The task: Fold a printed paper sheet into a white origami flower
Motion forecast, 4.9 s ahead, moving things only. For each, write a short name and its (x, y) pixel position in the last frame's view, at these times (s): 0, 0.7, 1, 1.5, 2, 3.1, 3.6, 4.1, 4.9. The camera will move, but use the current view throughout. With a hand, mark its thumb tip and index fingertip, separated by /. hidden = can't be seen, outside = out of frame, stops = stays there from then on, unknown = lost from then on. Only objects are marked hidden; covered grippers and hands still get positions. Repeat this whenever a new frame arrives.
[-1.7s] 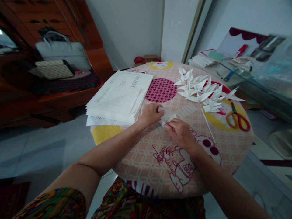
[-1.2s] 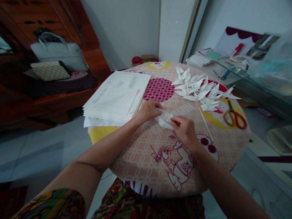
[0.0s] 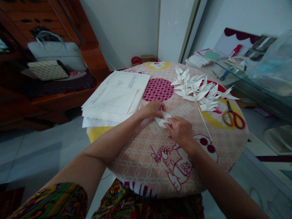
left hand: (161, 117)/(164, 114) (157, 114)/(160, 114) (156, 113)/(160, 114) (163, 119)/(167, 119) (164, 121)/(169, 120) (160, 121)/(166, 119) (158, 119)/(162, 118) (152, 114)/(154, 115) (151, 112)/(152, 113)
right hand: (166, 124)/(168, 124) (170, 124)/(167, 120) (168, 126)/(164, 118) (167, 127)/(164, 126) (177, 126)/(173, 123) (170, 125)/(164, 120) (167, 126)/(163, 125) (168, 128)/(159, 125) (167, 127)/(158, 124)

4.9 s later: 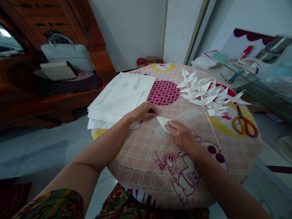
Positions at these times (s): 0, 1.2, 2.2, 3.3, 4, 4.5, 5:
right hand: (173, 131)/(163, 129) (170, 131)/(161, 125) (168, 130)/(158, 123) (166, 131)/(156, 123) (166, 131)/(156, 123) (168, 131)/(159, 126) (170, 132)/(162, 126)

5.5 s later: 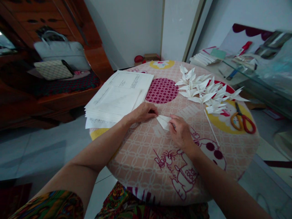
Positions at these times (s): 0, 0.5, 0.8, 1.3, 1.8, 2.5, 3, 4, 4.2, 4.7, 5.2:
right hand: (171, 124)/(167, 125) (171, 124)/(170, 125) (171, 125)/(170, 126) (171, 125)/(169, 126) (165, 130)/(162, 134) (161, 130)/(155, 125) (162, 131)/(156, 127) (168, 121)/(165, 123) (167, 120)/(166, 121) (165, 120)/(163, 123) (166, 123)/(166, 127)

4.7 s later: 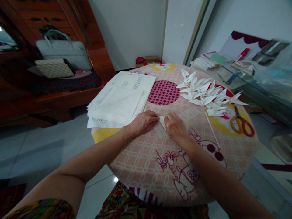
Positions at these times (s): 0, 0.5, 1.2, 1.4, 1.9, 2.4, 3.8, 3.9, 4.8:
folded white origami paper: (163, 122) (164, 122) (165, 122) (164, 122) (163, 122) (168, 127) (173, 126) stops
left hand: (158, 121)/(160, 121) (157, 121)/(161, 118) (156, 123)/(162, 119) (156, 122)/(160, 120) (155, 123)/(159, 121) (162, 125)/(172, 120) (168, 124)/(171, 123) (168, 123)/(171, 123) (167, 125)/(173, 127)
right hand: (167, 121)/(164, 124) (167, 124)/(167, 128) (166, 126)/(166, 127) (165, 126)/(165, 126) (166, 126)/(163, 122) (172, 129)/(167, 126) (181, 133)/(182, 135) stops

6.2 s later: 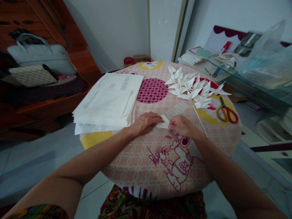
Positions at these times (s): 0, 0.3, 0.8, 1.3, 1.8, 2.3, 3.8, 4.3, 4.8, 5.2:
folded white origami paper: (163, 122) (164, 121) (163, 120) (164, 121) (165, 121) (165, 121) (164, 121) (160, 120) (161, 112) (159, 118)
left hand: (157, 123)/(164, 122) (156, 127)/(166, 128) (157, 129)/(167, 129) (158, 129)/(167, 128) (157, 129)/(167, 128) (157, 129)/(167, 129) (152, 131)/(165, 130) (152, 115)/(154, 112) (160, 112)/(159, 106) (161, 114)/(159, 108)
right hand: (171, 127)/(171, 130) (171, 127)/(170, 129) (171, 126)/(171, 128) (174, 127)/(173, 128) (178, 127)/(178, 126) (178, 126)/(177, 126) (166, 118)/(165, 118) (163, 116)/(164, 117) (163, 113)/(165, 115) (162, 115)/(163, 119)

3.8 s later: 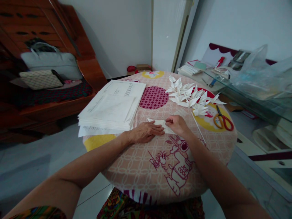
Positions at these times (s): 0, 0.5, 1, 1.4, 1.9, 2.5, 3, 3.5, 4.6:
folded white origami paper: (164, 127) (161, 125) (162, 118) (160, 123) (162, 119) (160, 123) (162, 126) (161, 129) (162, 126)
left hand: (153, 135)/(165, 135) (153, 120)/(156, 117) (161, 117)/(160, 112) (162, 119)/(161, 114) (161, 118)/(162, 114) (161, 123)/(161, 115) (165, 125)/(163, 123) (165, 120)/(159, 125) (153, 120)/(154, 121)
right hand: (166, 123)/(165, 124) (163, 122)/(164, 123) (164, 118)/(166, 120) (163, 121)/(164, 125) (166, 117)/(166, 122) (165, 117)/(165, 122) (165, 120)/(164, 122) (165, 119)/(165, 123) (170, 124)/(172, 128)

